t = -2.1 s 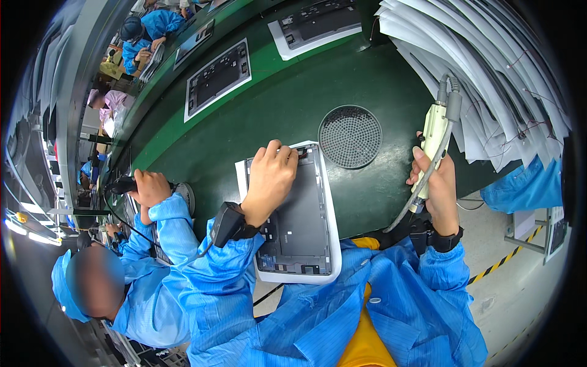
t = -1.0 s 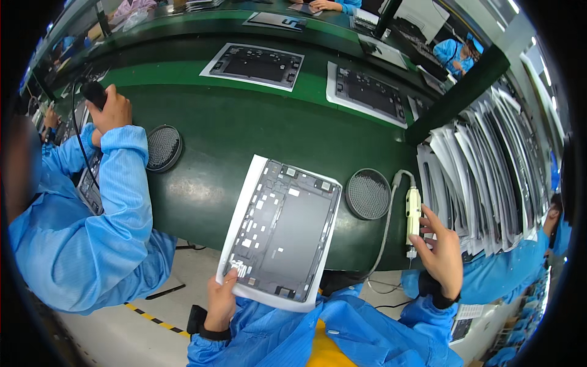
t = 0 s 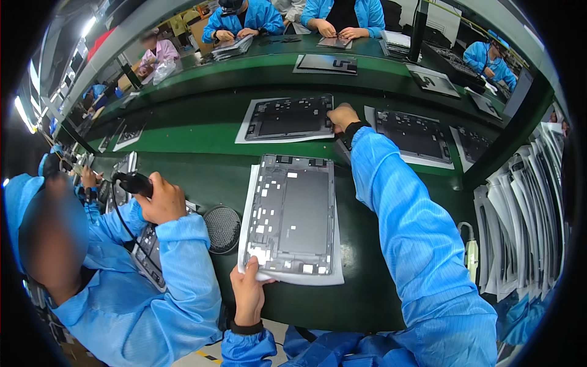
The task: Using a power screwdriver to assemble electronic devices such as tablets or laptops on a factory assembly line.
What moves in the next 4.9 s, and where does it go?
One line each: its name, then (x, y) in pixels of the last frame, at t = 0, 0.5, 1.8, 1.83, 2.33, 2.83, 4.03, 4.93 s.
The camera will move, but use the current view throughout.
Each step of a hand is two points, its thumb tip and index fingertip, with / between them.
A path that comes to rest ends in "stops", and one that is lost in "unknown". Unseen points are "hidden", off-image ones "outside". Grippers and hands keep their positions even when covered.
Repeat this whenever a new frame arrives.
cream electric screwdriver: (471, 257) (471, 257) (471, 257) (471, 257) (471, 257) (473, 261) (477, 231) (478, 230)
gray tablet chassis on white sheet: (292, 217) (299, 157) (290, 130) (290, 130) (268, 127) (263, 122) stops
gray tablet chassis on white sheet: (289, 117) (319, 81) (355, 305) (354, 305) (357, 297) (360, 301) (362, 290) (361, 290)
left hand: (253, 257)/(261, 254) (268, 184)/(271, 184) (310, 182)/(297, 170) (305, 174)/(291, 165) (297, 170)/(286, 156) (365, 244)/(363, 233) (347, 254)/(347, 241) (339, 251)/(341, 238)
right hand: (328, 115)/(333, 119) (367, 76)/(368, 81) (370, 239)/(356, 236) (370, 239)/(355, 235) (408, 242)/(400, 225) (467, 279)/(483, 258) (469, 221)/(462, 209) (476, 220)/(468, 201)

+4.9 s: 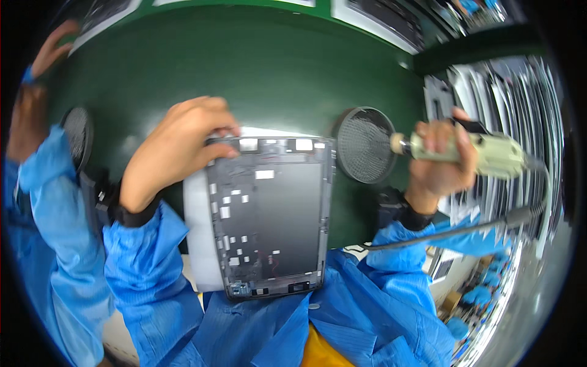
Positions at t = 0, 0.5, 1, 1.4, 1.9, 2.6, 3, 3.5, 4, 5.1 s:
cream electric screwdriver: (463, 150) (297, 113) (250, 151) (434, 160) (472, 150) (467, 137) (460, 137) (301, 163) (154, 178) (446, 157)
gray tablet chassis on white sheet: (271, 216) (249, 222) (243, 227) (265, 229) (285, 215) (282, 210) (280, 211) (247, 225) (229, 239) (269, 218)
left hand: (227, 151)/(229, 130) (240, 141)/(233, 129) (241, 143)/(235, 126) (240, 149)/(250, 136) (225, 155)/(259, 147) (220, 158)/(253, 150) (224, 157)/(247, 147) (235, 160)/(234, 131) (239, 158)/(235, 129) (236, 264)/(223, 249)
right hand: (461, 132)/(450, 101) (307, 89)/(280, 64) (261, 122)/(263, 99) (414, 124)/(389, 59) (446, 124)/(438, 101) (438, 113)/(433, 97) (441, 114)/(433, 94) (381, 102)/(339, 56) (270, 88)/(242, 63) (423, 153)/(429, 144)

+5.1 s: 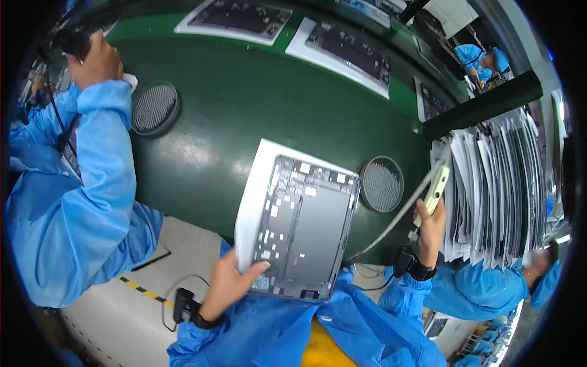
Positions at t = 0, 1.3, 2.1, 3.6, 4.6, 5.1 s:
cream electric screwdriver: (433, 193) hidden (430, 192) (422, 196) (434, 166) (433, 164)
gray tablet chassis on white sheet: (303, 228) (258, 145) (236, 35) (235, 18) stops
gray tablet chassis on white sheet: (238, 18) (231, 26) outside (276, 209) (270, 221) (274, 223)
left hand: (263, 263)/(252, 251) (222, 175)/(222, 173) (205, 27)/(200, 33) (294, 144)/(296, 136) (292, 158)/(298, 143) (293, 158)/(301, 144)
right hand: (420, 201)/(426, 195) (246, 45)/(248, 46) (379, 8)/(379, 4) (414, 210)/(429, 195) (422, 154)/(420, 144) (420, 153)/(416, 143)

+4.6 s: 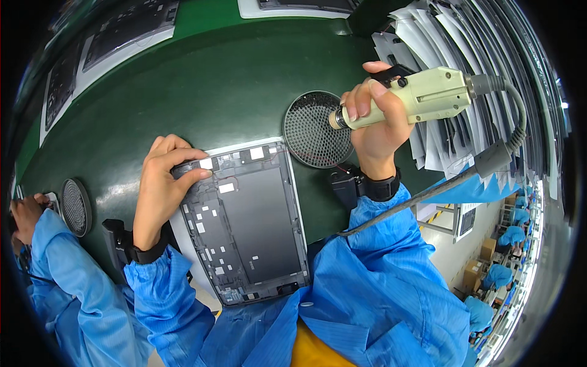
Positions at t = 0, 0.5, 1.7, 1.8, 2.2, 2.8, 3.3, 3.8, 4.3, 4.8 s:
cream electric screwdriver: (405, 99) (401, 95) (201, 144) (189, 157) (325, 112) (405, 93) (400, 92) (275, 113) (172, 141) (181, 142)
gray tablet chassis on white sheet: (243, 223) (246, 221) (236, 234) (236, 235) (244, 230) (249, 221) (247, 222) (239, 227) (234, 237) (230, 240)
left hand: (205, 177)/(201, 155) (206, 176)/(204, 154) (206, 167)/(204, 150) (207, 167)/(204, 150) (200, 176)/(206, 158) (195, 177)/(215, 161) (199, 174)/(211, 158) (205, 184)/(199, 156) (208, 178)/(198, 154) (207, 175)/(200, 158)
right hand: (377, 84)/(368, 66) (373, 83)/(360, 67) (198, 132)/(187, 109) (187, 148)/(183, 135) (275, 108)/(261, 86) (377, 77)/(362, 60) (375, 77)/(362, 61) (254, 102)/(209, 61) (176, 122)/(161, 102) (184, 119)/(163, 99)

